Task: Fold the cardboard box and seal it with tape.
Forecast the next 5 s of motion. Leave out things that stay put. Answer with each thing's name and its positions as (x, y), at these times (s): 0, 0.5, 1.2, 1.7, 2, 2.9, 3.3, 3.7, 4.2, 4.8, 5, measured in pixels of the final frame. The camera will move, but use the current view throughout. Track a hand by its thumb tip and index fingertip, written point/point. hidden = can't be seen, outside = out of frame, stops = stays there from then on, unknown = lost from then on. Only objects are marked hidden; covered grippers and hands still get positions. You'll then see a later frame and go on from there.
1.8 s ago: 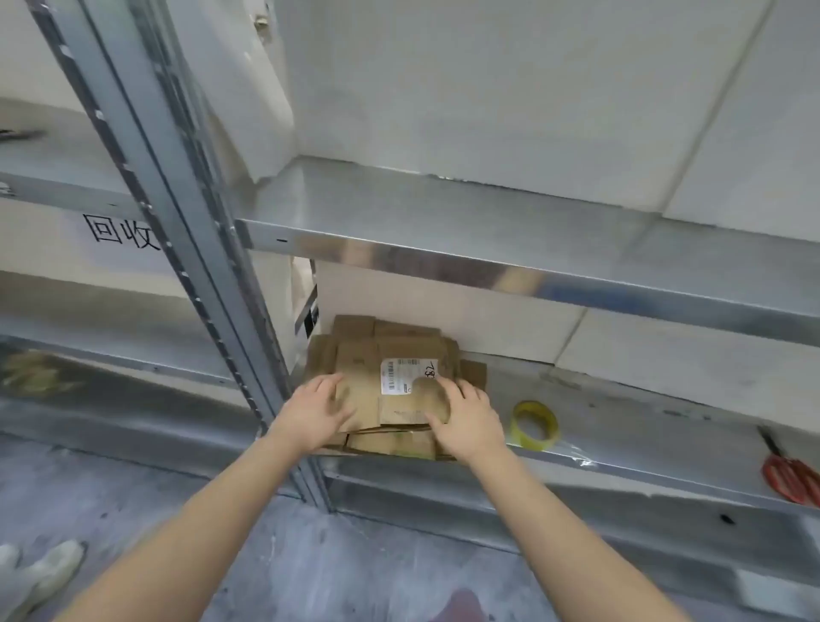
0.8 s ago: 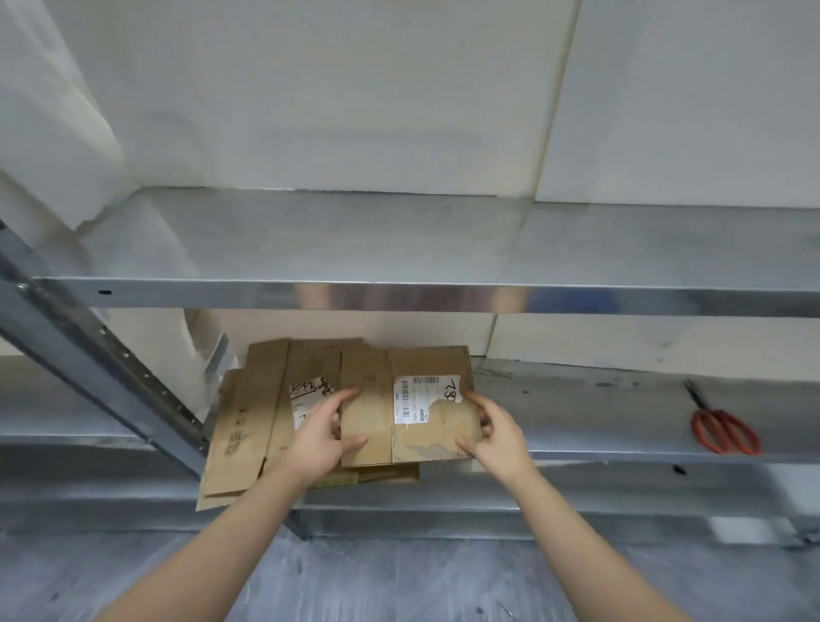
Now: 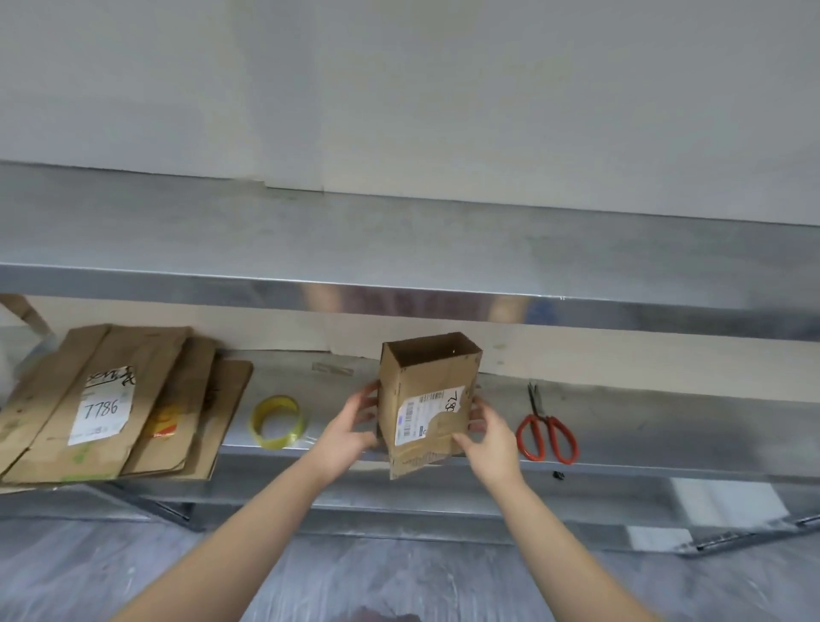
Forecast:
small cardboard box: (428, 401) (410, 403) (417, 401) (414, 407) (414, 414) (406, 424) (427, 416) (429, 413) stops
left hand: (390, 435)/(378, 381) (377, 413)/(363, 370) (390, 410)/(374, 413) (389, 409)/(384, 384) (387, 409)/(360, 355) (387, 440)/(383, 397) (409, 415)/(405, 382) (409, 408)/(401, 369) (326, 442)/(319, 409) (270, 438)/(289, 420) (270, 445)/(283, 431)
right hand: (454, 435)/(469, 397) (430, 423)/(456, 384) (447, 412)/(462, 377) (439, 412)/(443, 396) (439, 407)/(460, 361) (429, 426)/(436, 390) (452, 406)/(457, 379) (453, 401)/(460, 372) (369, 428)/(363, 390) (333, 437)/(330, 440) (339, 445)/(335, 435)

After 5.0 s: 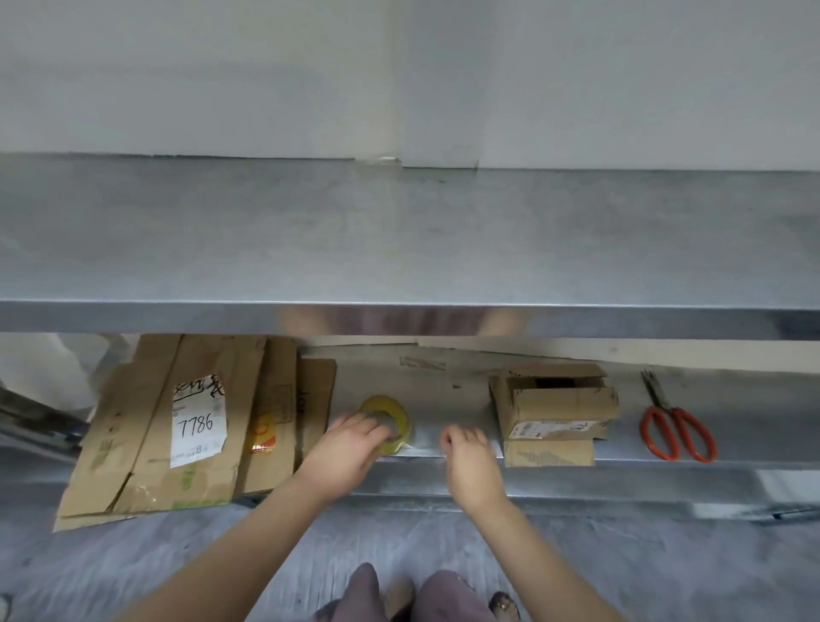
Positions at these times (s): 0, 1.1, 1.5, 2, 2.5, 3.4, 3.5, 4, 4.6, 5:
small cardboard box: (553, 412) (553, 412) (553, 412) (553, 412) (553, 412) (553, 412) (553, 412) (553, 408) (538, 418) (538, 419)
yellowish roll of clear tape: (383, 425) (394, 402) (504, 403) (540, 394) (545, 376) (546, 380) (543, 379) (542, 381) (544, 386) (532, 389)
left hand: (379, 456)/(391, 441) (397, 420)/(402, 398) (525, 421)/(511, 379) (563, 395)/(552, 368) (564, 384)/(560, 356) (566, 387)/(560, 363) (564, 385)/(556, 360) (565, 385)/(559, 361) (558, 390)/(558, 362) (550, 396)/(545, 372)
right hand: (451, 452)/(443, 440) (468, 426)/(463, 420) (587, 403)/(585, 409) (639, 384)/(637, 384) (643, 383)/(650, 393) (601, 390)/(609, 385) (604, 393)/(619, 388) (586, 402)/(593, 371) (580, 410)/(584, 380) (579, 415)/(586, 385)

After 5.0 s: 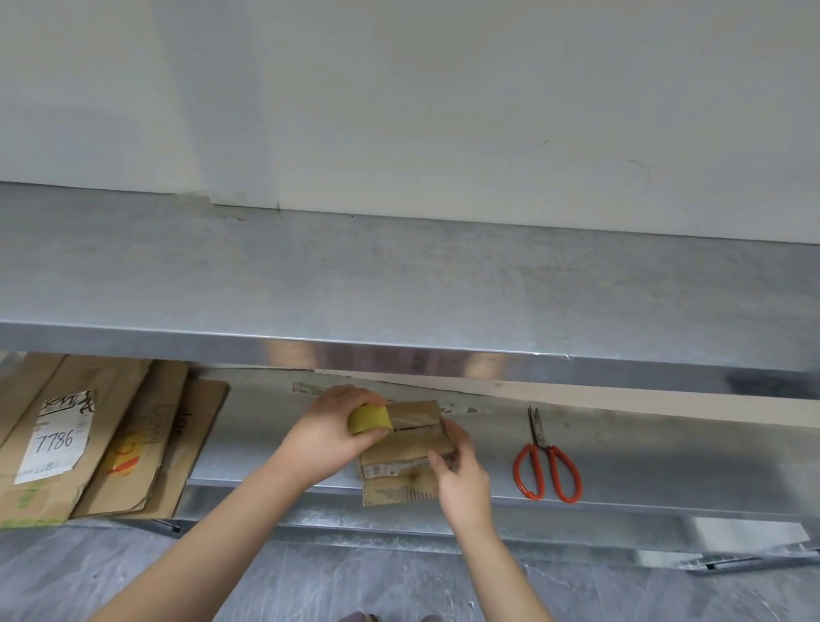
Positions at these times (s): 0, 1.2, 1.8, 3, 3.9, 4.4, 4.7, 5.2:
small cardboard box: (405, 451) (397, 449) (393, 449) (390, 448) stops
yellowish roll of clear tape: (368, 419) (341, 417) (312, 433) (304, 443) (303, 455) (308, 454) (294, 463) (285, 460)
left hand: (385, 427)/(385, 404) (352, 423)/(350, 401) (330, 440)/(329, 418) (316, 445)/(307, 427) (325, 449)/(316, 433) (329, 446)/(320, 430) (320, 455)/(308, 437) (309, 455)/(298, 433)
right hand: (432, 449)/(447, 419) (413, 445)/(433, 400) (411, 454)/(436, 412) (407, 451)/(432, 410) (407, 455)/(430, 412) (464, 477)/(482, 438) (529, 481)/(541, 456) (546, 474)/(554, 477)

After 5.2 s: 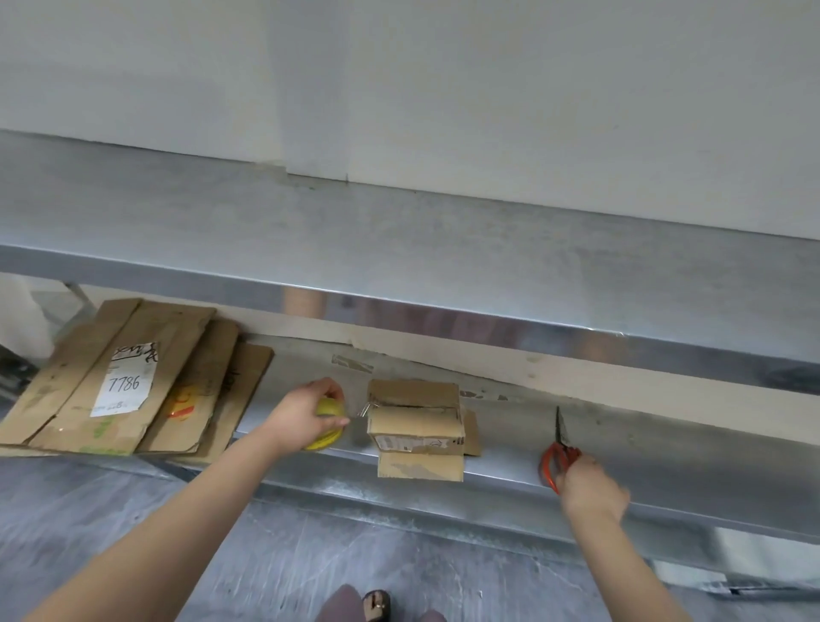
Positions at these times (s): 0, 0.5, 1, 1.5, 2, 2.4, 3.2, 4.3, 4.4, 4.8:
small cardboard box: (418, 427) (418, 427) (418, 427) (418, 427) (418, 427) (418, 427) (418, 427) (418, 427) (418, 427) (399, 415)
red-handled scissors: (560, 453) (480, 454) (348, 484) (348, 474) (356, 472) (361, 474) (394, 470) (510, 441) stops
right hand: (574, 467)/(582, 471) (480, 487)/(498, 457) (317, 510)/(355, 491) (341, 474)/(342, 480) (355, 483)/(349, 483) (346, 475)/(367, 473) (369, 487)/(402, 455) (506, 456)/(522, 437) (497, 443)/(506, 421) (397, 408)/(406, 379)

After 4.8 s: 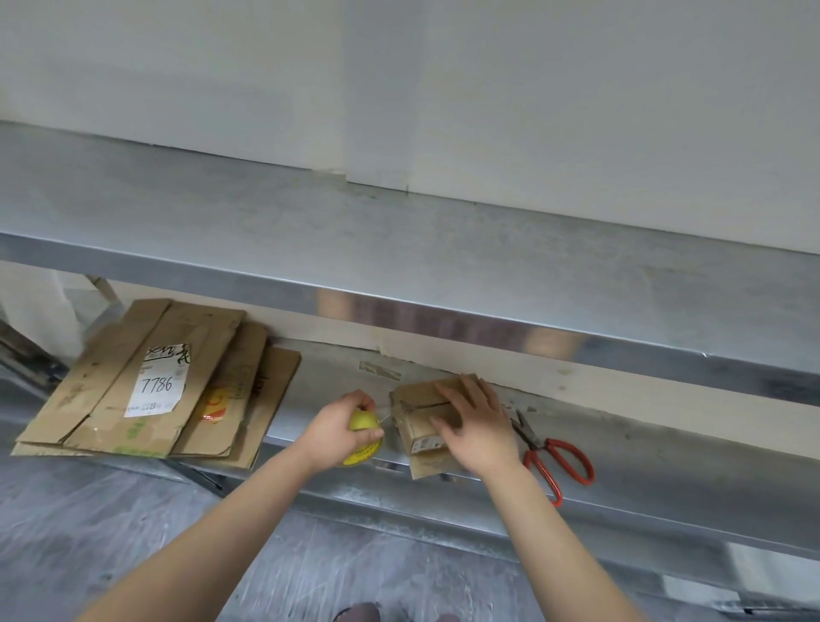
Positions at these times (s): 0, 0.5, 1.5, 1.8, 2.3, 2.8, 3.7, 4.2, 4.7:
small cardboard box: (433, 423) (435, 432) (439, 441) stops
yellowish roll of clear tape: (361, 436) (356, 422) (334, 419) (332, 416) (305, 424) (282, 411) (307, 413) stops
left hand: (382, 431)/(372, 410) (373, 421)/(373, 402) (353, 418)/(348, 398) (350, 417)/(346, 397) (314, 433)/(324, 413) (296, 441)/(305, 406) (313, 444)/(325, 401) (321, 441)/(326, 395) (417, 443)/(401, 401)
right hand: (434, 416)/(440, 388) (433, 424)/(446, 396) (444, 440)/(475, 406) (439, 434)/(473, 401) (324, 430)/(340, 409) (306, 432)/(311, 436) (329, 432)/(358, 418) (325, 455)/(336, 415) (473, 456)/(479, 424)

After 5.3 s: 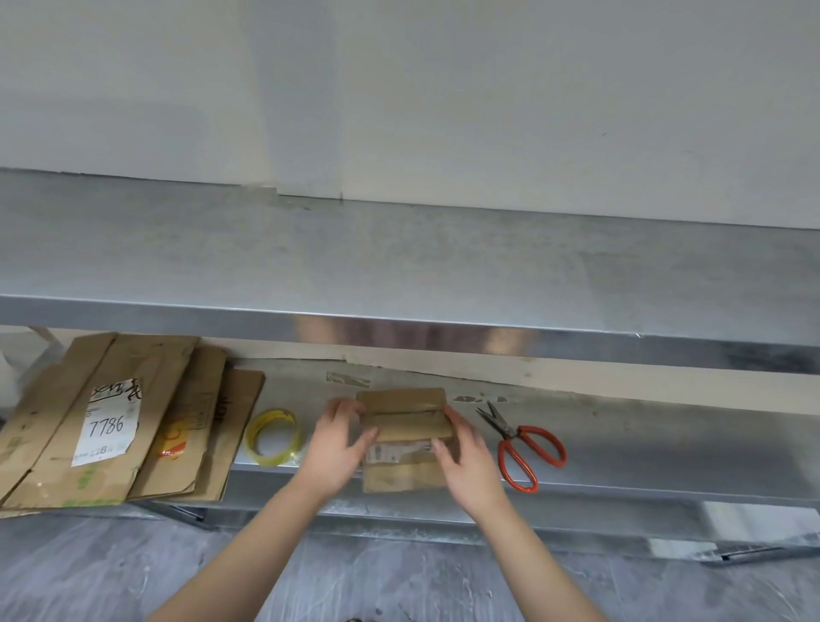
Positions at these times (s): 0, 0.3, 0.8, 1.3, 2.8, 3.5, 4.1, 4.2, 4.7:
small cardboard box: (405, 437) (399, 439) (397, 426) (400, 416) stops
yellowish roll of clear tape: (273, 437) (273, 437) (273, 437) (273, 437) (258, 443) (327, 469) (336, 446) (333, 444) (330, 434)
left hand: (374, 425)/(367, 408) (372, 432)/(378, 406) (388, 460)/(373, 412) (391, 456)/(378, 402) (252, 452)/(273, 431) (345, 482)/(342, 447) (354, 460)/(354, 422) (352, 455)/(351, 419) (347, 445)/(340, 424)
right hand: (435, 439)/(447, 404) (437, 460)/(423, 406) (375, 472)/(409, 422) (393, 454)/(423, 406) (296, 457)/(297, 459) (396, 461)/(404, 471) (440, 442)/(445, 450) (438, 443)/(442, 451) (429, 432)/(433, 436)

